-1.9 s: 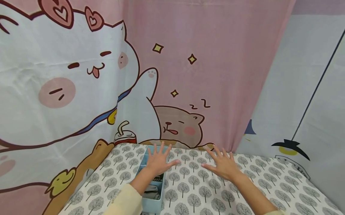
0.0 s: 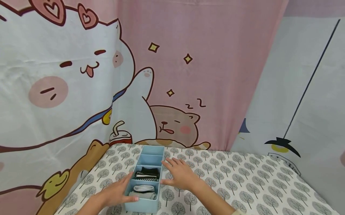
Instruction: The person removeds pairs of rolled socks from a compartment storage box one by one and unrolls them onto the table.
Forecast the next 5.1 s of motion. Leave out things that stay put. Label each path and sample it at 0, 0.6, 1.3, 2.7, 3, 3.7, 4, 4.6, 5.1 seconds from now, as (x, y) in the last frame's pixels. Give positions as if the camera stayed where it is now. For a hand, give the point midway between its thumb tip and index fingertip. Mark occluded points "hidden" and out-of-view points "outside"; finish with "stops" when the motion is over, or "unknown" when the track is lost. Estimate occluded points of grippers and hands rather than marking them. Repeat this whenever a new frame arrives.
right hand: (164, 173) (152, 192) (154, 196) (151, 198) (149, 197) (150, 197) (151, 196) (150, 192) (154, 188)

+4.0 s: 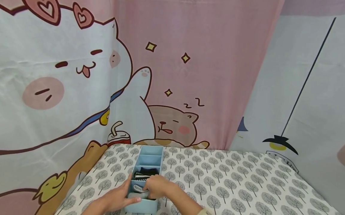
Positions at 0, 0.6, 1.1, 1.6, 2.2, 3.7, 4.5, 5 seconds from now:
gray sock with black stripes: (138, 193) (140, 191) (142, 189) (144, 183) (152, 177) (172, 176) (180, 175) (184, 176)
gray sock with black stripes: (139, 190) (140, 188) (142, 186) (144, 181) (152, 175) (172, 175) (180, 173) (184, 174)
left hand: (139, 185) (138, 185) (139, 185) (139, 185) (139, 185) (139, 185) (140, 177) (164, 169)
right hand: (150, 196) (150, 193) (153, 189) (155, 180) (163, 174) (183, 175) (191, 175) (193, 174)

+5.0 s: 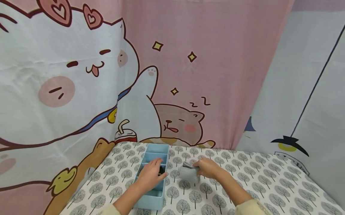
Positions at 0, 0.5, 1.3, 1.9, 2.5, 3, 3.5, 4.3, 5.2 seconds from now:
gray sock with black stripes: (189, 174) (191, 175) (193, 177) (194, 178) (194, 179) (195, 182) (196, 187) stops
gray sock with black stripes: (189, 173) (191, 173) (193, 176) (194, 176) (193, 177) (194, 179) hidden hidden hidden
left hand: (170, 167) (188, 169) (192, 177) (191, 179) (193, 178) (193, 182) (194, 186) (192, 194) (192, 198)

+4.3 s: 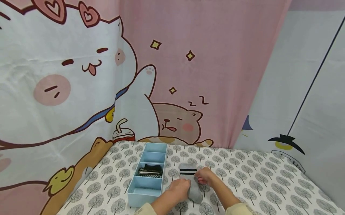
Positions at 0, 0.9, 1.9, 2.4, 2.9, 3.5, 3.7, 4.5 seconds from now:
gray sock with black stripes: (194, 186) (193, 186) (187, 186) (187, 190) (186, 190) (186, 190) (186, 191) (191, 188)
left hand: (190, 193) (190, 197) (188, 201) (185, 201) (183, 210) (181, 207) (179, 204) (182, 202)
right hand: (201, 176) (200, 174) (196, 174) (197, 176) (196, 175) (196, 174) (196, 174) (199, 168)

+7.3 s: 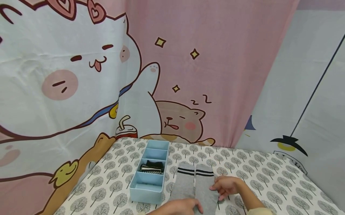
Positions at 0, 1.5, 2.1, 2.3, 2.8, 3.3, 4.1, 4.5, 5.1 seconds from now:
gray sock with black stripes: (206, 191) (202, 180) stops
left hand: outside (172, 174) (149, 172) (146, 175) (144, 176) stops
right hand: (215, 190) (191, 164) (170, 163) (166, 165) (160, 168) (155, 168) (156, 172) stops

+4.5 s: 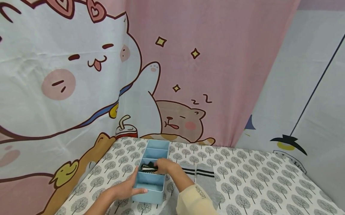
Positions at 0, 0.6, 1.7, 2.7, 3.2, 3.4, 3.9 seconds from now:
black and white patterned rolled socks: (149, 168) (150, 167) (150, 168) (151, 165) (152, 164) (152, 164) (161, 159)
right hand: (157, 172) (158, 172) (160, 173) (160, 169) (159, 166) (159, 166) (168, 162)

